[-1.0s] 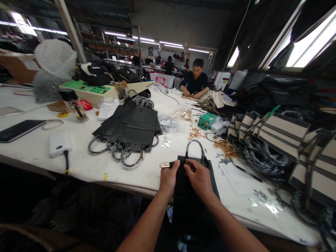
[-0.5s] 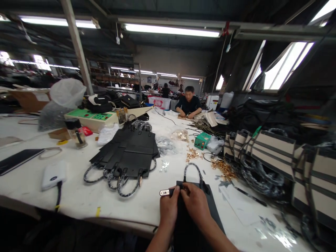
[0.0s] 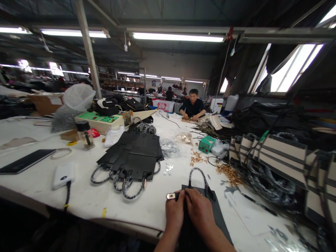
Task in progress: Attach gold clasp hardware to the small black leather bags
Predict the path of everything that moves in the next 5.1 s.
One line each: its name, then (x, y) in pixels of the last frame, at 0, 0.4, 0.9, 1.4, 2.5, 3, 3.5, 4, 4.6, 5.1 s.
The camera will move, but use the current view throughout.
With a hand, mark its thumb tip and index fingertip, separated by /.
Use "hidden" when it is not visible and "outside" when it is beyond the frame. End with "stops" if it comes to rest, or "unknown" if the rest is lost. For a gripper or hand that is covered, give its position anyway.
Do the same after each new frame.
black leather bag panel with handle: (202, 223) (201, 220) (198, 217) (201, 247) (203, 229) (201, 221) (201, 215) (205, 225) (207, 226) (210, 228)
right hand: (190, 196)/(185, 194) (189, 195)/(187, 195) (188, 196)/(185, 198) (191, 200)/(189, 197) (189, 198)/(187, 199) (189, 197)/(187, 201) (190, 198)/(187, 198) (198, 207)/(195, 199) (226, 170)/(222, 168) (229, 168)/(226, 168)

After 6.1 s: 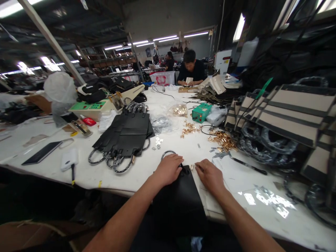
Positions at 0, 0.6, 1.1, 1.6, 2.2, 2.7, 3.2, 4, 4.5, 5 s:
black leather bag panel with handle: (178, 200) (171, 184) (169, 181) (166, 187) (177, 202) (172, 204) (172, 206) (173, 201) stops
small gold clasp piece: (192, 167) hidden hidden hidden (184, 169) (167, 184) (160, 191) (183, 169) (183, 172) hidden
left hand: (181, 169)/(187, 161) (182, 173)/(180, 168) (183, 176)/(181, 172) (186, 161)/(190, 162) (182, 172)/(176, 171) (182, 174)/(177, 174) (179, 174)/(173, 173) (177, 171)/(173, 174) (177, 175)/(174, 175) (177, 175)/(177, 175)
right hand: (197, 166)/(194, 164) (193, 173)/(191, 172) unknown

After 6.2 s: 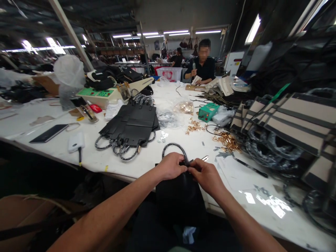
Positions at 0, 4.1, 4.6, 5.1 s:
stack of black leather bag panels: (135, 125) (135, 125) (132, 130) (136, 131)
left hand: (186, 169)/(186, 170) (119, 156)/(116, 149) (118, 146)/(109, 143) (113, 126)/(106, 127)

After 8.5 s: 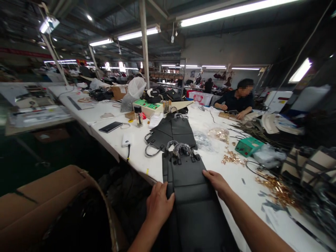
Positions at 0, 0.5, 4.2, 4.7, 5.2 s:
stack of black leather bag panels: (193, 203) (200, 203) (233, 207) (234, 214) (238, 217)
left hand: (171, 194)/(169, 183) (198, 188)/(199, 174) (229, 197)/(220, 186) (229, 190)/(224, 186) (226, 189)/(225, 188)
right hand: (204, 169)/(203, 174) (217, 173)/(212, 174) (243, 209)/(246, 197) (245, 200)/(245, 190) (279, 193)/(275, 192)

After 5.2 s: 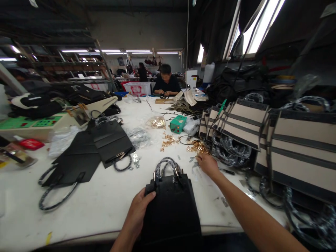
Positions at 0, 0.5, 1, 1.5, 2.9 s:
stack of black leather bag panels: (171, 210) (173, 216) (172, 224) (166, 226) (164, 223)
small gold clasp piece: hidden (194, 159) (169, 188) (163, 199) (150, 207)
left hand: (156, 191)/(159, 187) (153, 195)/(150, 184) (157, 195)/(152, 200) (147, 203)/(147, 194) (145, 211)/(147, 201)
right hand: (198, 157)/(197, 157) (195, 159)/(196, 159) (169, 192)/(172, 191) (165, 199)/(166, 195) (150, 210)/(151, 206)

